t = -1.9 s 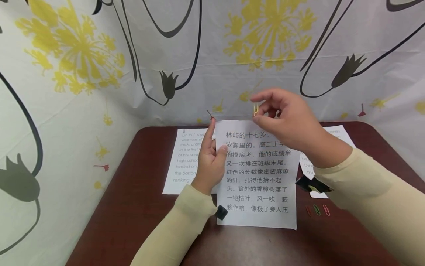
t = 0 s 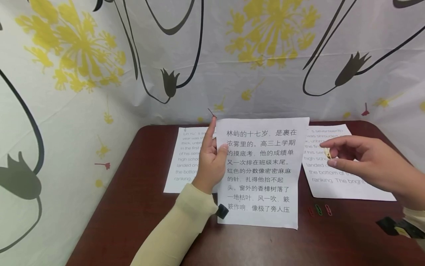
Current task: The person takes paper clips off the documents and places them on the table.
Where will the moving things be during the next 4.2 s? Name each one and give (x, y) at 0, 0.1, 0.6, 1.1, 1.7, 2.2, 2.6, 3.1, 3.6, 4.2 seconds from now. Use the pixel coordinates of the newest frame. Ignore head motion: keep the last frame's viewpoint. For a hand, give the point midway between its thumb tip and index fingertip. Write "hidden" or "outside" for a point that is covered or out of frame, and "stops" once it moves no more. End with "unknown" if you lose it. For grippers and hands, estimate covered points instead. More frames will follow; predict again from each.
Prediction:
yellow paper clip: (329, 154) (331, 156) (341, 171) (343, 184) (339, 199) (337, 205) (336, 207) stops
right hand: (329, 156) (333, 158) (344, 173) (346, 186) (340, 200) (339, 207) (339, 210) (339, 210) (338, 208) (319, 165)

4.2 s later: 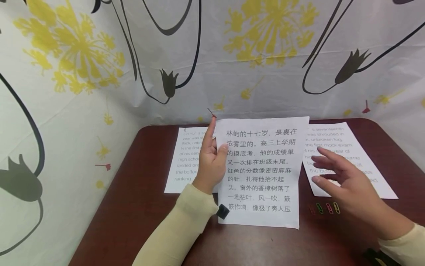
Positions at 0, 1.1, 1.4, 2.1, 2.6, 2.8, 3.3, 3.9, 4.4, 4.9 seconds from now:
Chinese text document: (262, 171) (261, 170) (263, 168) (273, 147) (275, 146) (273, 147) (267, 147) (264, 151) (265, 153) (266, 154)
left hand: (224, 131) (222, 130) (223, 130) (236, 138) (241, 145) (239, 145) (234, 145) (235, 151) (240, 154) (238, 153)
right hand: (319, 164) (302, 161) (303, 156) (313, 134) (309, 130) (306, 133) (301, 143) (298, 164) stops

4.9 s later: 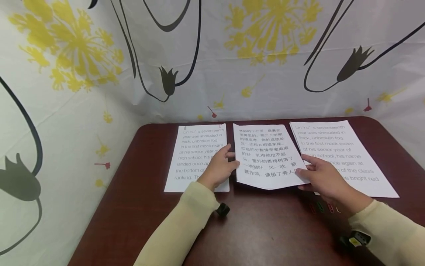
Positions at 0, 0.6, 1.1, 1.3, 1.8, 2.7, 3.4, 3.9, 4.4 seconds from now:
left hand: (238, 152) (235, 150) (234, 146) (233, 144) (216, 132) (180, 132) (172, 145) (172, 148) (172, 150)
right hand: (302, 163) (299, 163) (302, 165) (300, 161) (274, 148) (242, 137) (234, 145) (231, 150) (231, 151)

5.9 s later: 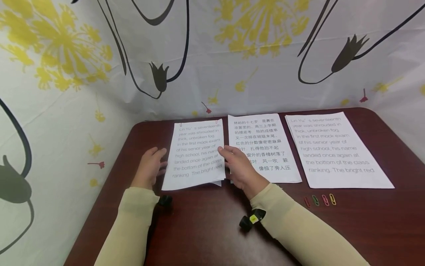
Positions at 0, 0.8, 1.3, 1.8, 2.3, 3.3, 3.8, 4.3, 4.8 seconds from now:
English text document: (196, 152) (196, 151) (197, 152) (196, 150) (195, 148) (195, 149) (193, 147) (195, 139) (211, 129)
pink paper clip: (216, 122) (217, 120) (218, 122) (217, 122) (217, 122) (216, 122) (217, 123) (217, 112) (242, 84)
left hand: (162, 148) (163, 148) (162, 148) (164, 148) (162, 149) (168, 151) (166, 144) (167, 137) (176, 137)
right hand: (225, 147) (226, 146) (220, 157) (224, 154) (224, 154) (224, 157) (224, 153) (230, 143) (248, 122)

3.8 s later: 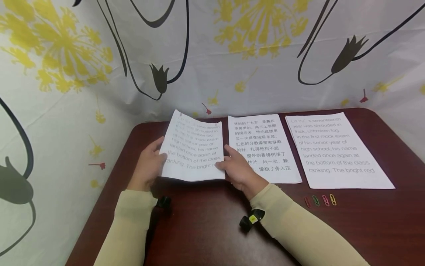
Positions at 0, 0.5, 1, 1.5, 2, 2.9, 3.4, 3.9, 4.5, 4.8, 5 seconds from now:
English text document: (194, 148) (196, 140) (211, 130) (230, 125) (240, 131) (249, 140) (252, 145) (253, 148) stops
pink paper clip: (217, 124) (218, 112) (242, 85) (270, 74) (280, 72) (286, 78) (293, 86) stops
left hand: (167, 145) (168, 138) (176, 138) (189, 142) (201, 134) (209, 110) (212, 116) stops
right hand: (225, 154) (230, 144) (248, 123) (273, 107) (287, 106) (296, 111) (305, 90) (298, 87) (293, 87) stops

